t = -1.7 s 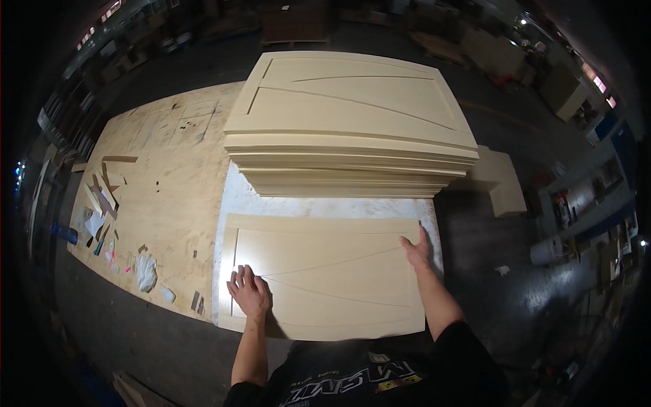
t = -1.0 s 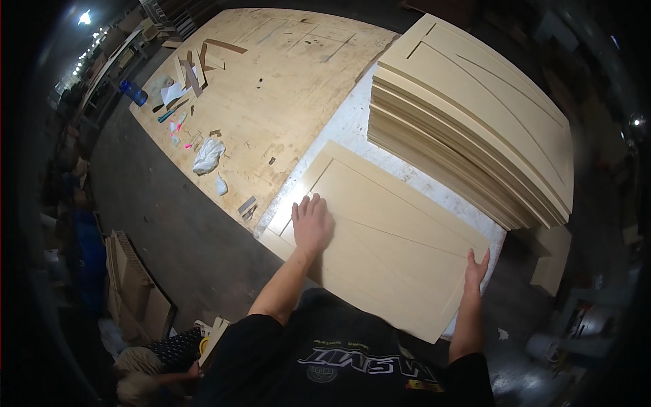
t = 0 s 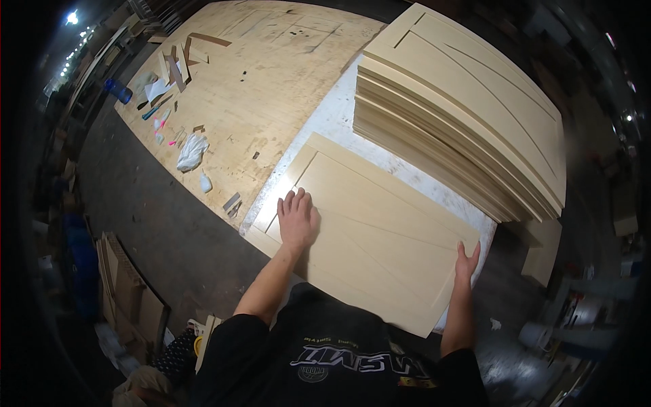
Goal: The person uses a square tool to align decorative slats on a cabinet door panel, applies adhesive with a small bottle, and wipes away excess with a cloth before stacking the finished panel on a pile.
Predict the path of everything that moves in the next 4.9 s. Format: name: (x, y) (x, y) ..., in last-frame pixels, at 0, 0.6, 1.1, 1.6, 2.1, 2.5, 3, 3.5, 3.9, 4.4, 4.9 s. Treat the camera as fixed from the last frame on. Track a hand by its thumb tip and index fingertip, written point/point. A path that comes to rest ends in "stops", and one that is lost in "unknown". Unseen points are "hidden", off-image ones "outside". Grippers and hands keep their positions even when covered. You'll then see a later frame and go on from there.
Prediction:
left hand: (314, 209)/(308, 194) (396, 197)/(393, 176) (337, 178)/(332, 158) (324, 173)/(325, 157) (389, 206)/(389, 181) (392, 203)/(394, 180) (329, 176)/(327, 158) (321, 169)/(322, 160) (358, 194)/(352, 170) (364, 194)/(357, 171) (358, 193)/(356, 171)
right hand: (460, 242)/(475, 235) (397, 199)/(410, 182) (427, 221)/(442, 206) (397, 207)/(415, 190) (452, 218)/(465, 207) (457, 218)/(466, 208) (407, 213)/(420, 196) (429, 212)/(442, 197) (451, 219)/(463, 208) (450, 218)/(461, 206) (376, 203)/(387, 183)

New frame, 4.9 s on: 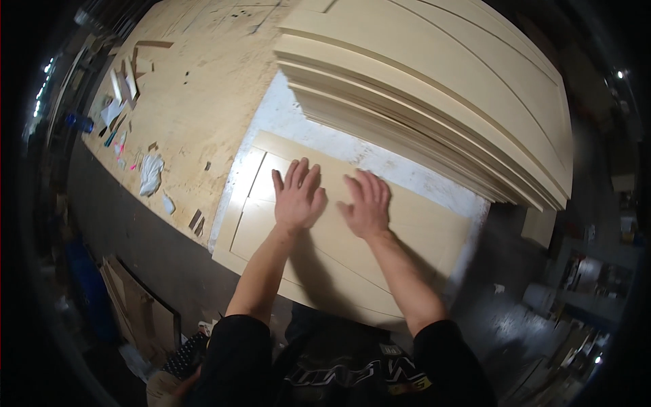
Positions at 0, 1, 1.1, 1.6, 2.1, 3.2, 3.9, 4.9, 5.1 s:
left hand: (322, 190)/(316, 164) (396, 202)/(396, 175) (349, 187)/(341, 160) (296, 170)/(275, 152) (296, 172)/(276, 153) (254, 196)/(243, 175) (261, 191)/(248, 173) (257, 209)/(255, 193) (258, 207)/(256, 192)
right hand: (344, 199)/(354, 174) (439, 201)/(452, 186) (442, 201)/(455, 186) (429, 201)/(441, 184) (322, 207)/(327, 181) (402, 260)/(418, 252) (424, 284)/(439, 284) stops

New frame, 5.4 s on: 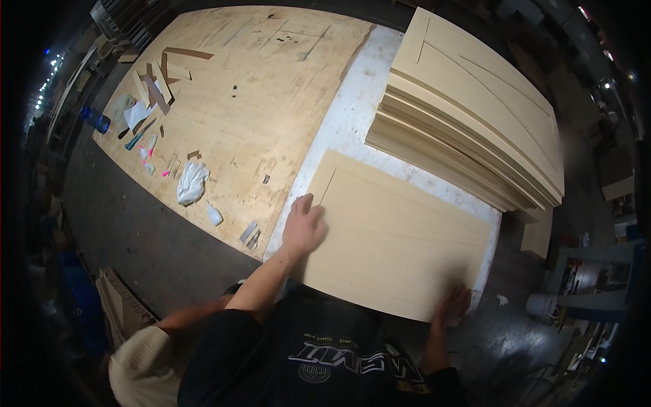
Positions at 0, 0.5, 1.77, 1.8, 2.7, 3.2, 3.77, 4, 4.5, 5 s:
left hand: (322, 220)/(322, 207) (322, 221)/(321, 209) (313, 204)/(304, 190) (311, 203)/(303, 190) (363, 243)/(366, 223) (358, 241)/(357, 224) (350, 248)/(347, 235) (381, 217)/(378, 198) (361, 197)/(353, 173) (353, 194)/(349, 172)
right hand: (456, 286)/(465, 284) (454, 286)/(464, 284) (454, 287)/(464, 283) (453, 287)/(464, 282) (449, 247)/(461, 237) (452, 250)/(464, 240) (456, 278)/(472, 269) (445, 241)/(460, 227) (438, 212)/(452, 197) (422, 208)/(438, 190)

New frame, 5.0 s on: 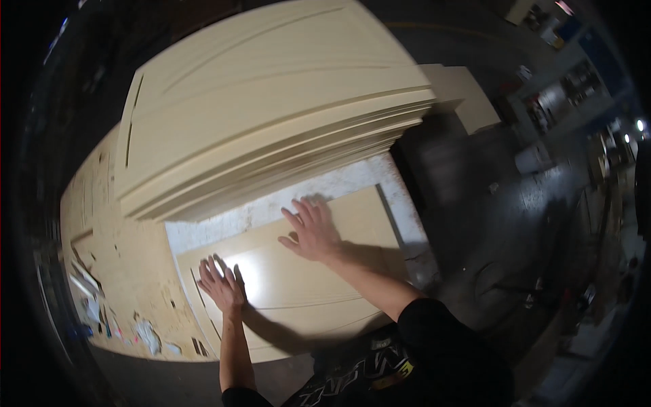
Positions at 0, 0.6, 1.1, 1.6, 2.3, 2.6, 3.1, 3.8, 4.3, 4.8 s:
cream cabinet door panel with diagonal slats: (297, 277) (296, 270) (315, 280) (250, 92) (256, 71) stops
plain cream cabinet door panel: hidden hidden hidden (296, 280) (296, 280) (296, 280) (291, 277) (300, 275) (317, 294) (308, 302)
left hand: (229, 268)/(211, 256) (230, 336)/(217, 335) (227, 347)/(227, 346) (102, 197)/(117, 190) (137, 162)/(133, 156) (175, 287)/(165, 278) (233, 341)/(223, 335) (222, 339)/(223, 341) (243, 362)/(247, 357) (242, 371)/(243, 354)
right hand: (282, 240)/(285, 209) (394, 268)/(405, 255) (455, 262)/(452, 257) (442, 54)/(422, 56) (430, 75)/(436, 66) (436, 173)/(438, 158) (412, 266)/(415, 252) (412, 276)/(413, 269) (420, 285)/(418, 278) (415, 260)/(411, 257)

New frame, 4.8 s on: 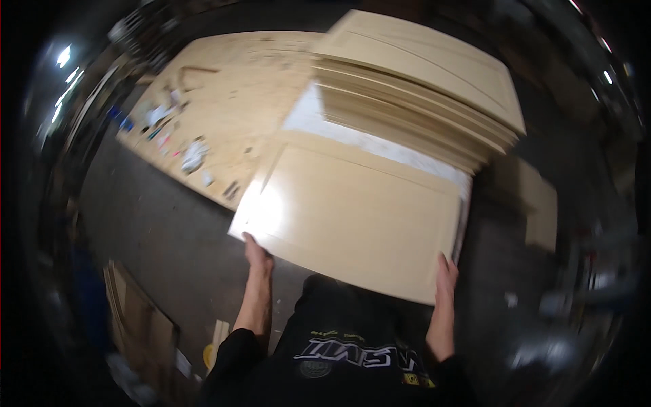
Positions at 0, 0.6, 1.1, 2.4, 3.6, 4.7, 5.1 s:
plain cream cabinet door panel: (351, 219) (382, 157) (378, 178) (355, 203) (350, 222) (346, 216) (351, 215)
left hand: (243, 228)/(257, 222) (226, 175)/(242, 162) (253, 178)/(260, 187) (244, 115)/(250, 121) (202, 172)/(226, 179) (229, 205)/(231, 201) (247, 221)/(238, 212)
right hand: (442, 252)/(438, 253) (485, 258)/(479, 251) (499, 268)/(493, 257) (492, 262)/(487, 253) (492, 252)/(485, 241) (432, 256)/(436, 246) (413, 289)/(415, 286)

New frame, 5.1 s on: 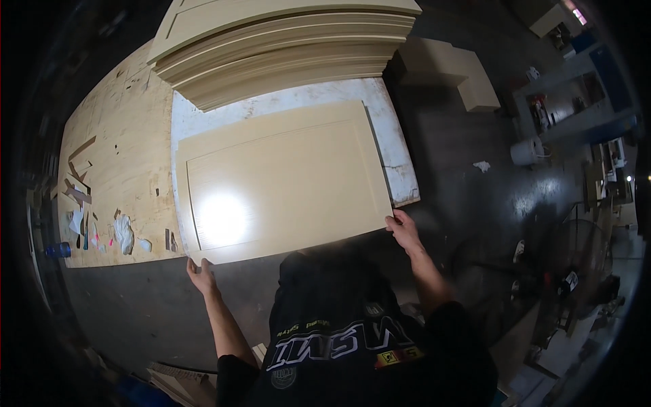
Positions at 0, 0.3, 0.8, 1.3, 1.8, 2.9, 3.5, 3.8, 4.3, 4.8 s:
plain cream cabinet door panel: (283, 185) (282, 184) (287, 200) (294, 193) (266, 67) (367, 65) (252, 105) (240, 125) (266, 176) (276, 179)
left hand: (203, 258)/(190, 255) (198, 258)/(189, 258) (200, 264)/(200, 264) (214, 272)/(231, 274) (168, 215)/(186, 192) (239, 225)/(249, 226) (198, 219)/(219, 186) (206, 232)/(220, 199) (266, 238)/(283, 242) (283, 229)/(301, 236)
right hand: (385, 215)/(386, 210) (379, 208)/(384, 207) (403, 210)/(397, 213) (432, 159)/(425, 163) (547, 98)/(554, 89) (440, 156)/(425, 146) (452, 144)/(465, 135) (404, 183)/(399, 171) (385, 153)/(381, 154) (382, 140)/(382, 139)

